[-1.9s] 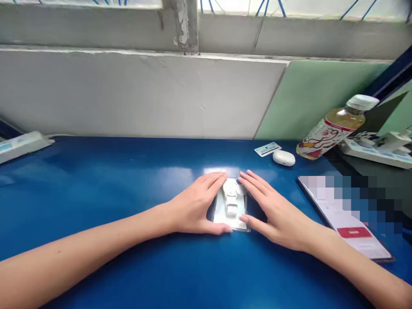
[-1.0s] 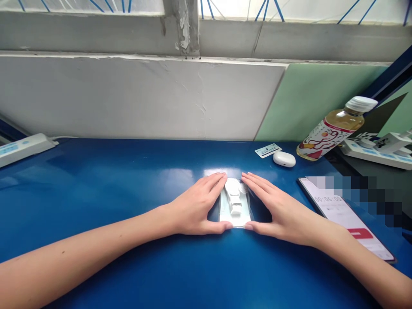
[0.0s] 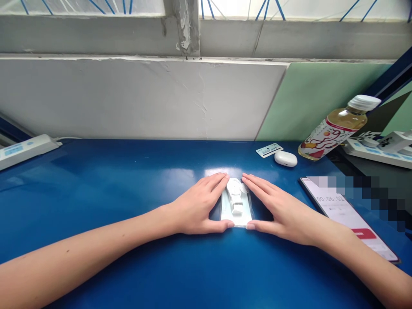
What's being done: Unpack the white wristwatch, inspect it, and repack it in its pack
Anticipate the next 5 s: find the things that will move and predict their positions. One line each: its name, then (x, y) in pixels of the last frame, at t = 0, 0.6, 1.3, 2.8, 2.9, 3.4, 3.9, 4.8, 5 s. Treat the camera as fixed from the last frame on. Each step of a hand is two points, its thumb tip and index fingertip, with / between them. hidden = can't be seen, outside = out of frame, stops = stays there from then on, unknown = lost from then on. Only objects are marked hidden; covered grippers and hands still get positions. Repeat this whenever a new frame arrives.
white wristwatch: (234, 190) (234, 190) (234, 190) (246, 195) (247, 193) (247, 193) (247, 193) (245, 191) (245, 189)
clear plastic watch pouch with white card and round tag: (236, 203) (236, 203) (237, 202) (237, 197) (237, 196) (237, 196) (237, 196) (237, 194) (239, 190)
left hand: (232, 227)/(233, 179) (234, 237)/(231, 170) (231, 213)/(232, 179) (226, 208)/(228, 179) (228, 208)/(219, 175) (225, 219)/(222, 178) (224, 215)/(222, 183) (225, 219)/(225, 185) (222, 209)/(227, 171)
right hand: (249, 225)/(242, 179) (251, 224)/(245, 174) (253, 224)/(247, 174) (257, 214)/(249, 180) (257, 212)/(250, 179) (259, 212)/(251, 176) (261, 213)/(251, 175) (264, 201)/(246, 194) (264, 194)/(250, 186)

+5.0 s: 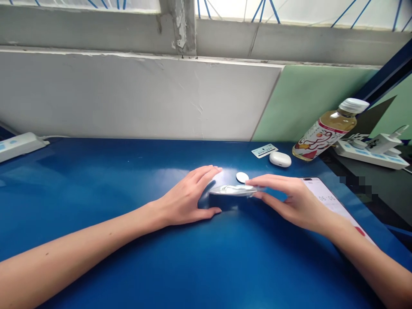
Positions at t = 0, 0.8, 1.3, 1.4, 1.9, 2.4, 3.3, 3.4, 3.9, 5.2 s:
clear plastic watch pouch with white card and round tag: (234, 191) (233, 193) (234, 196) (234, 196) (233, 195) (232, 196) (233, 196) (233, 197) (234, 197) (227, 196)
left hand: (218, 209)/(223, 171) (216, 209)/(221, 177) (220, 218)/(221, 181) (219, 216)/(219, 180) (220, 214)/(222, 179) (219, 215)/(223, 182) (218, 213)/(223, 184) (218, 213)/(222, 184) (218, 214)/(223, 186) (218, 212)/(221, 182)
right hand: (259, 194)/(246, 186) (254, 209)/(245, 174) (255, 218)/(248, 176) (256, 220)/(248, 176) (253, 216)/(245, 178) (244, 200)/(239, 181) (257, 195)/(235, 180) (257, 195)/(236, 179) (260, 196)/(238, 179) (249, 205)/(241, 196)

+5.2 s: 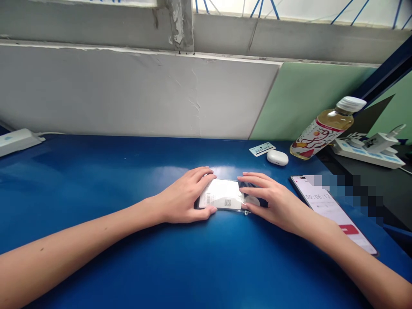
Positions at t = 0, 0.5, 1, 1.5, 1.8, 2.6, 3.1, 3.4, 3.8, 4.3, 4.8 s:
white wristwatch: hidden (245, 191) (247, 191) (254, 192) (247, 192) (275, 157) (266, 170) (256, 188) (238, 172) (216, 158) (219, 158)
clear plastic watch pouch with white card and round tag: (223, 195) (220, 194) (220, 193) (220, 193) (220, 193) (216, 192) (217, 192) (205, 182) stops
left hand: (214, 211)/(218, 180) (214, 210)/(216, 182) (214, 208)/(215, 180) (214, 207)/(217, 180) (216, 209)/(219, 179) (215, 206)/(218, 180) (215, 191)/(216, 171) (194, 153)/(208, 158) (229, 190)/(237, 184) (231, 181)/(247, 202) (227, 185)/(243, 200)
right hand: (244, 203)/(238, 195) (253, 193)/(247, 190) (246, 200)/(241, 186) (252, 199)/(247, 188) (245, 198)/(239, 190) (282, 165)/(273, 153) (270, 179)/(261, 165) (262, 196)/(252, 183) (224, 175)/(230, 174) (217, 145)/(200, 159) (225, 142)/(204, 149)

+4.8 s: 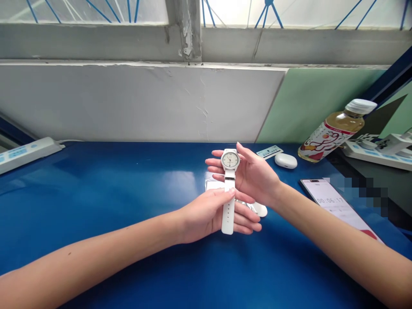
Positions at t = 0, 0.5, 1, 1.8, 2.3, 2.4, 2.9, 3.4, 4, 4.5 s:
white wristwatch: (230, 161) (231, 161) (232, 164) (229, 163) (234, 162) (234, 158) (234, 158) (232, 162) (233, 164) (242, 151)
left hand: (238, 188)/(255, 203) (239, 188)/(256, 204) (239, 188)/(251, 204) (242, 185)/(251, 204) (243, 190)/(251, 202) (242, 186)/(252, 202) (241, 194)/(262, 205) (240, 193)/(257, 206) (241, 193)/(254, 210) (216, 168)/(251, 208)
right hand: (234, 146)/(215, 153) (234, 148)/(215, 152) (235, 149)/(215, 156) (231, 148)/(216, 153) (226, 148)/(215, 157) (223, 154)/(211, 157) (224, 162)/(211, 153) (233, 144)/(211, 158) (237, 153)/(212, 157) (241, 133)/(239, 143)

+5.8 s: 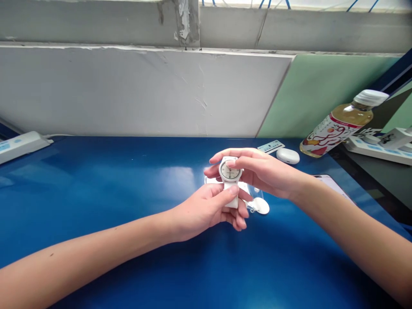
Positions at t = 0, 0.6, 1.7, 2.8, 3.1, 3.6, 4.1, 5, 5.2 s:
white wristwatch: (230, 171) (235, 170) (233, 174) (240, 166) (247, 191) (248, 197) (258, 184) (257, 192) (256, 192)
clear plastic watch pouch with white card and round tag: (220, 183) (220, 183) (220, 183) (220, 183) (220, 183) (220, 183) (234, 193) stops
left hand: (247, 183)/(254, 202) (253, 192)/(258, 203) (245, 189)/(257, 209) (240, 183)/(247, 197) (231, 196)/(242, 187) (233, 202)/(246, 190) (232, 206)/(234, 179) (226, 204)/(235, 181) (226, 203)/(234, 182)
right hand: (225, 162)/(213, 165) (235, 160)/(215, 156) (250, 128)/(208, 155) (246, 157)/(225, 157) (261, 205)/(244, 189) (257, 210)/(243, 198) (270, 192)/(255, 183) (261, 201)/(247, 192) (268, 199)/(248, 191)

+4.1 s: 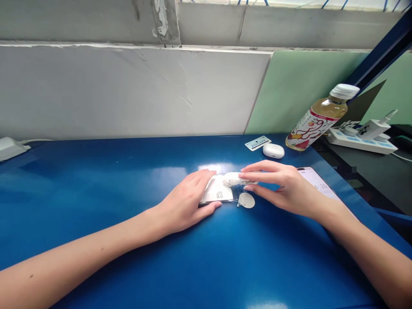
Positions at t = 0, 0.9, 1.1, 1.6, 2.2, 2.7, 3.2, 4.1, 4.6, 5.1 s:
white wristwatch: (241, 180) (241, 187) (241, 188) (234, 188) hidden hidden hidden hidden hidden hidden
left hand: (218, 203)/(220, 176) (212, 201)/(220, 178) (212, 201)/(220, 179) (212, 202)/(220, 180) (214, 202)/(221, 180) (218, 205)/(223, 180) (216, 205)/(223, 182) (218, 204)/(224, 182) (220, 206)/(223, 182) (219, 208)/(229, 183)
right hand: (252, 187)/(238, 179) (245, 196)/(232, 188) (252, 194)/(233, 187) (241, 194)/(230, 192) (243, 199)/(230, 178) (250, 183)/(240, 172) (236, 204)/(228, 189) (237, 203)/(224, 188) (234, 209)/(223, 190) (245, 189)/(231, 182)

